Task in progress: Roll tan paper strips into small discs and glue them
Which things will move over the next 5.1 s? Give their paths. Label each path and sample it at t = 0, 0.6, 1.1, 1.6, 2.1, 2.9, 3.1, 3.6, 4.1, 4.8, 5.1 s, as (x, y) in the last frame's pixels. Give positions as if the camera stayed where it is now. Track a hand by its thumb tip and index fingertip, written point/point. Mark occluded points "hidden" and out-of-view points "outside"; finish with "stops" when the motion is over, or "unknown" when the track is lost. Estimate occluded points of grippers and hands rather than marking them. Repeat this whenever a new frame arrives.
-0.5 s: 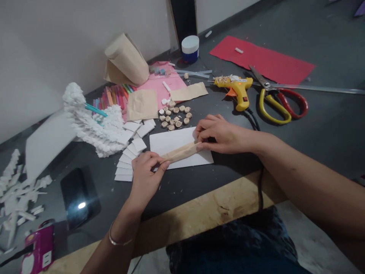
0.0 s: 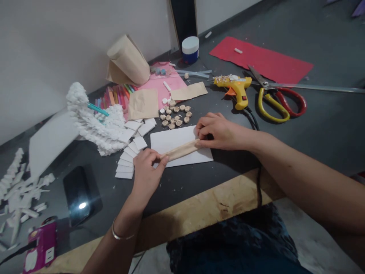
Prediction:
tan paper strip: (181, 151) (181, 150) (185, 148) (179, 154) (176, 155) (184, 149) (184, 153) (185, 158) (178, 144) (178, 154) (178, 155)
left hand: (167, 156)/(163, 163) (167, 156)/(162, 163) (171, 160)/(180, 153) (176, 164)/(181, 157) (167, 172)/(174, 161) (182, 154)/(179, 154) (185, 156)/(183, 159) (180, 161)/(174, 164) (168, 150)/(168, 148) (166, 164)/(168, 159) (168, 164)/(170, 160)
right hand: (196, 144)/(206, 144) (196, 143)/(204, 143) (196, 143)/(195, 133) (188, 151)/(184, 152) (188, 153)/(188, 153) (192, 148)/(188, 143) (187, 155)/(184, 149) (194, 148)/(194, 149) (192, 140)/(192, 140) (196, 152)/(187, 145) (192, 150)/(190, 150)

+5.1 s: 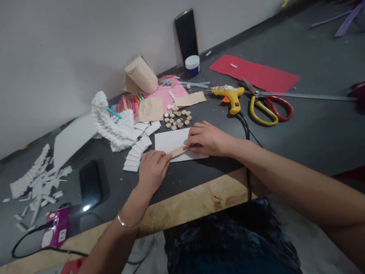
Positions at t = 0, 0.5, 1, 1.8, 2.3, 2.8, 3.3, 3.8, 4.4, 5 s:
tan paper strip: (179, 151) (179, 152) (179, 152) (179, 152) (179, 152) (179, 152) (186, 149) (176, 158) (174, 159) (177, 158)
left hand: (169, 159)/(171, 156) (169, 159)/(169, 160) (169, 159)/(167, 161) (169, 158)/(168, 160) (167, 157)/(165, 161) (168, 157)/(164, 161) (169, 159)/(183, 152) (174, 161)/(180, 156) (165, 166)/(173, 162) (173, 164)/(176, 162)
right hand: (190, 147)/(189, 148) (192, 147)/(193, 148) (193, 148)/(195, 148) (191, 147)/(193, 146) (191, 144)/(197, 144) (192, 144)/(198, 142) (193, 141)/(193, 138) (184, 184)/(176, 157) (187, 180)/(178, 153) (189, 177)/(181, 154)

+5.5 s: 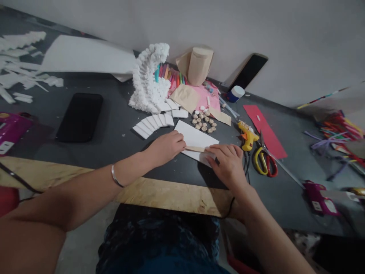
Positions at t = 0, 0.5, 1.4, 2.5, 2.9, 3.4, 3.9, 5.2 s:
tan paper strip: (195, 149) (190, 151) (192, 146) (191, 146) (191, 146) (190, 146) (193, 147) (203, 149)
left hand: (184, 148)/(182, 148) (183, 147)/(182, 149) (184, 141)/(184, 143) (183, 142)/(185, 145) (180, 140)/(180, 144) (178, 142)/(178, 145) (183, 148)/(186, 148) (193, 161)/(200, 147)
right hand: (207, 156)/(206, 150) (202, 152)/(198, 155) (202, 148)/(201, 149) (205, 151)/(198, 150) (206, 151)/(198, 151) (206, 152)/(198, 151) (205, 151)/(198, 149) (210, 151)/(208, 151)

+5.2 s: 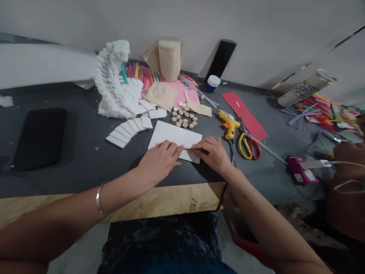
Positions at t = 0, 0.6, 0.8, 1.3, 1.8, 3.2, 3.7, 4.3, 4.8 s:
tan paper strip: (187, 148) (187, 149) (188, 148) (185, 148) (185, 146) (189, 146) (189, 141) (194, 138) (194, 140)
left hand: (178, 163)/(183, 147) (181, 165)/(187, 149) (181, 165)/(186, 150) (180, 165)/(186, 150) (183, 147)/(181, 145) (191, 150)/(194, 160) (185, 142)/(182, 145) (189, 141)/(184, 145) (189, 146)/(185, 149)
right hand: (194, 149)/(192, 149) (200, 153)/(193, 151) (198, 148)/(194, 148) (192, 149)/(193, 149) (192, 149)/(191, 150) (198, 139)/(203, 144) (203, 137)/(202, 138) (210, 132)/(214, 135) (212, 131)/(214, 126)

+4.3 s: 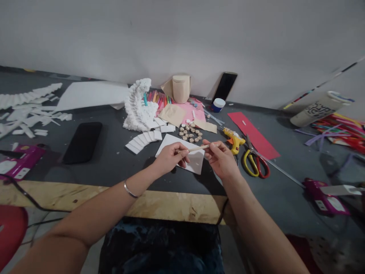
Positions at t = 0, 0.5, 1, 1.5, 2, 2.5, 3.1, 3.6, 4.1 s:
tan paper strip: (196, 149) (196, 151) (194, 166) (190, 160) (189, 155) (190, 155) (191, 156) (192, 158) (191, 161)
left hand: (191, 151)/(187, 154) (191, 155)/(188, 158) (187, 165)/(186, 164) (191, 160)/(186, 161) (191, 154)/(185, 155) (189, 154)/(190, 154) (191, 155)/(189, 157) (194, 158)/(188, 160) (195, 163)/(187, 163)
right hand: (210, 145)/(214, 148) (212, 144)/(215, 140) (204, 149)/(199, 153) (190, 161)/(194, 168) (192, 158)/(190, 159) (192, 160)/(191, 158) (193, 159)/(192, 159) (194, 160)/(193, 160) (193, 163)/(192, 165)

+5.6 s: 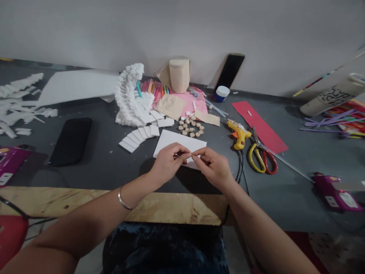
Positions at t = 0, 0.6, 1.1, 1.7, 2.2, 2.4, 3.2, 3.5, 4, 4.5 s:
left hand: (192, 154)/(190, 157) (191, 154)/(192, 158) (194, 159)/(189, 159) (191, 154)/(194, 157) (190, 154)/(196, 155) (190, 157)/(199, 152) (193, 158)/(200, 152) (192, 160)/(195, 158) (197, 157)/(196, 156) (193, 160)/(194, 158)

